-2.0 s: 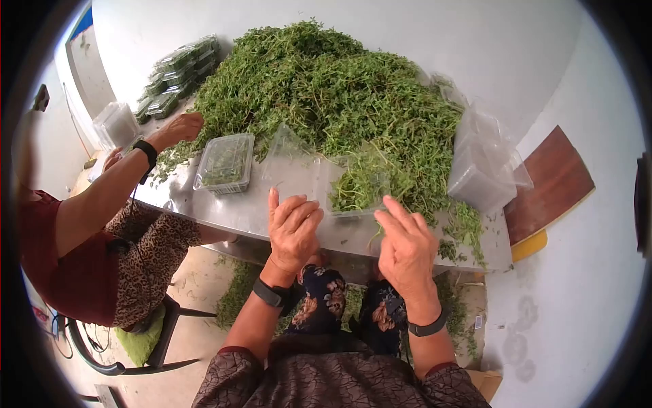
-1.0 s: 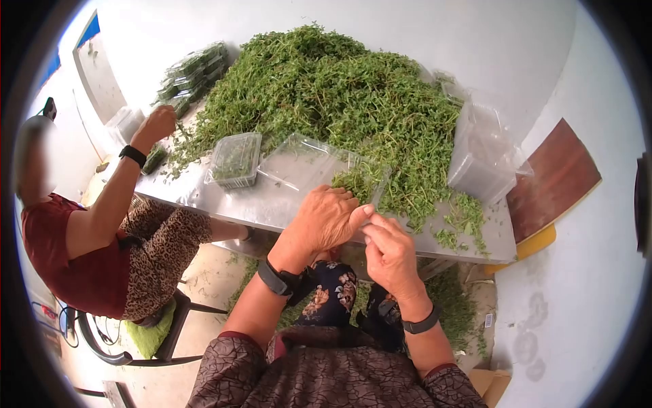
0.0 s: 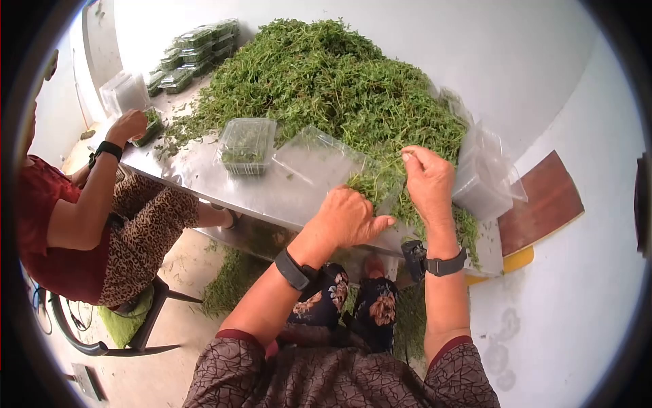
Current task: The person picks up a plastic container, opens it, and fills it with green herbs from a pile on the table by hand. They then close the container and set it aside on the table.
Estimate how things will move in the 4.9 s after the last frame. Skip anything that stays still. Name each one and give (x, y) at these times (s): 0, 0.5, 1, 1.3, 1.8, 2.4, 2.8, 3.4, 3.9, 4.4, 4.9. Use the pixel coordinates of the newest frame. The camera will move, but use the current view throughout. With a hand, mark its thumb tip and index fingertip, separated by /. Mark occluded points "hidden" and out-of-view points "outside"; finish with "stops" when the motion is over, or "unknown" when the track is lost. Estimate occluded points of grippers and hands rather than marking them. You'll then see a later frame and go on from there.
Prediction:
clear plastic clamshell container: (340, 173) (338, 172) (342, 178) (342, 178) (326, 174) stops
small bunch of green herbs: hidden hidden hidden hidden hidden (430, 208) (425, 206) (372, 170) (358, 179) hidden hidden
left hand: (391, 221)/(356, 220) (387, 223)/(357, 218) (372, 234)/(371, 200) (350, 218)/(361, 194) (333, 214)/(355, 193) (339, 212)/(355, 193) (342, 214)/(354, 193) (341, 216)/(354, 193) (342, 217)/(351, 193) stops
right hand: (406, 159)/(404, 154) (402, 196)/(391, 183) (397, 201)/(387, 192) (414, 191)/(425, 164) (407, 187)/(415, 185) (420, 211)/(434, 201) (432, 200)/(436, 200) (397, 158)/(396, 157) (428, 180)/(438, 171) (400, 154)/(407, 129) (418, 149)/(420, 150)

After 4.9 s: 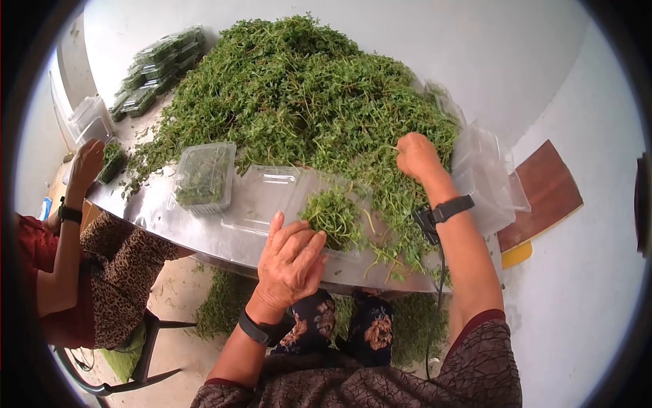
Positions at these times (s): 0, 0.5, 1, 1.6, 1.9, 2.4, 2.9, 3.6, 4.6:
small bunch of green herbs: hidden (418, 189) (398, 201) (367, 192) (343, 215) hidden hidden hidden hidden
left hand: (316, 256)/(324, 235) (316, 256)/(324, 235) (318, 255)/(324, 237) (316, 256)/(325, 237) (317, 256)/(325, 235) (335, 259)/(335, 231) (333, 259)/(328, 242) (329, 262)/(326, 244) (337, 262)/(326, 225)
right hand: (406, 159)/(407, 160) (415, 199)/(422, 181) (401, 205)/(407, 192) (378, 182)/(378, 176) (380, 213)/(383, 193) (354, 235)/(351, 217) (343, 211)/(343, 203) (331, 215)/(316, 206) (369, 196)/(361, 177)

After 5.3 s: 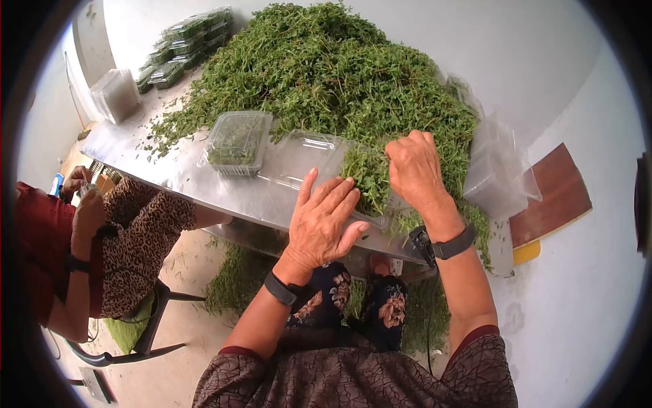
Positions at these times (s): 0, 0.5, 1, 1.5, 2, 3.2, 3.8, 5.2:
left hand: (365, 223)/(356, 192) (347, 216)/(346, 188) (343, 213)/(342, 189) (345, 216)/(343, 189) (347, 214)/(343, 185) (356, 221)/(345, 191) (352, 219)/(344, 189) (344, 206)/(336, 170)
right hand: (398, 160)/(395, 159) (385, 178)/(383, 181) (409, 196)/(396, 185) (368, 221)/(368, 215) (422, 205)/(419, 192) (425, 176)/(417, 155) (431, 170)/(433, 168) (368, 224)/(372, 194)

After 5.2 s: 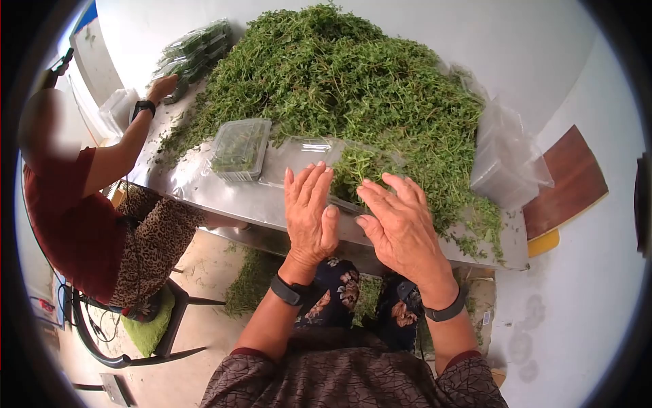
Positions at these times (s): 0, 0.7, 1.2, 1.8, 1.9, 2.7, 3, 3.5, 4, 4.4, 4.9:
left hand: (336, 203)/(330, 168) (339, 202)/(337, 173) (365, 202)/(365, 179) (369, 201)/(362, 199) (369, 202)/(363, 198) (371, 208)/(355, 188) stops
right hand: (363, 220)/(365, 190) (373, 222)/(383, 200) (386, 238)/(393, 205) (386, 239)/(393, 206) (386, 239)/(393, 207) (456, 189)/(458, 194) (449, 151)/(451, 151) (447, 142)/(447, 139) (420, 164)/(422, 151) (447, 158)/(445, 155) (437, 183)/(442, 171)

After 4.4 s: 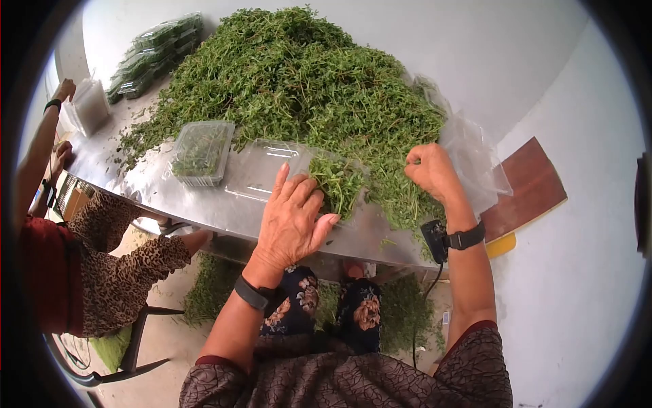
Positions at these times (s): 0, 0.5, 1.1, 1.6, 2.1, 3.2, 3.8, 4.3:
small bunch of green herbs: hidden (399, 189) (388, 162) (336, 181) hidden hidden hidden hidden
right hand: (410, 168)/(408, 165) (398, 192)/(403, 179) (401, 150)/(395, 145) (380, 173)/(379, 159) (372, 209)/(370, 194) (341, 194)/(340, 182) (355, 182)/(354, 165) (352, 177)/(349, 163)

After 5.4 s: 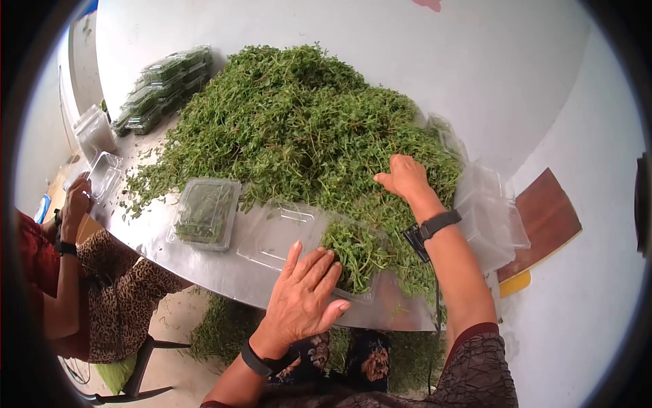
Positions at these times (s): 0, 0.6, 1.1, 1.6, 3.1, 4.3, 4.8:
leafy bunch of green herbs: (382, 173) (401, 179) (422, 227) (429, 277) outside (314, 308) (362, 249)
left hand: (350, 301)/(337, 266) (349, 300)/(336, 266) (340, 297)/(337, 264) (410, 313)/(411, 301) outside/(386, 402) (337, 301)/(335, 312) (360, 250)/(351, 217)
right hand: (376, 178)/(395, 178) (411, 179)/(416, 188) (438, 214)/(433, 221) (452, 279)/(443, 273) outside/(380, 393) (390, 368)/(385, 372) (390, 359)/(385, 363)

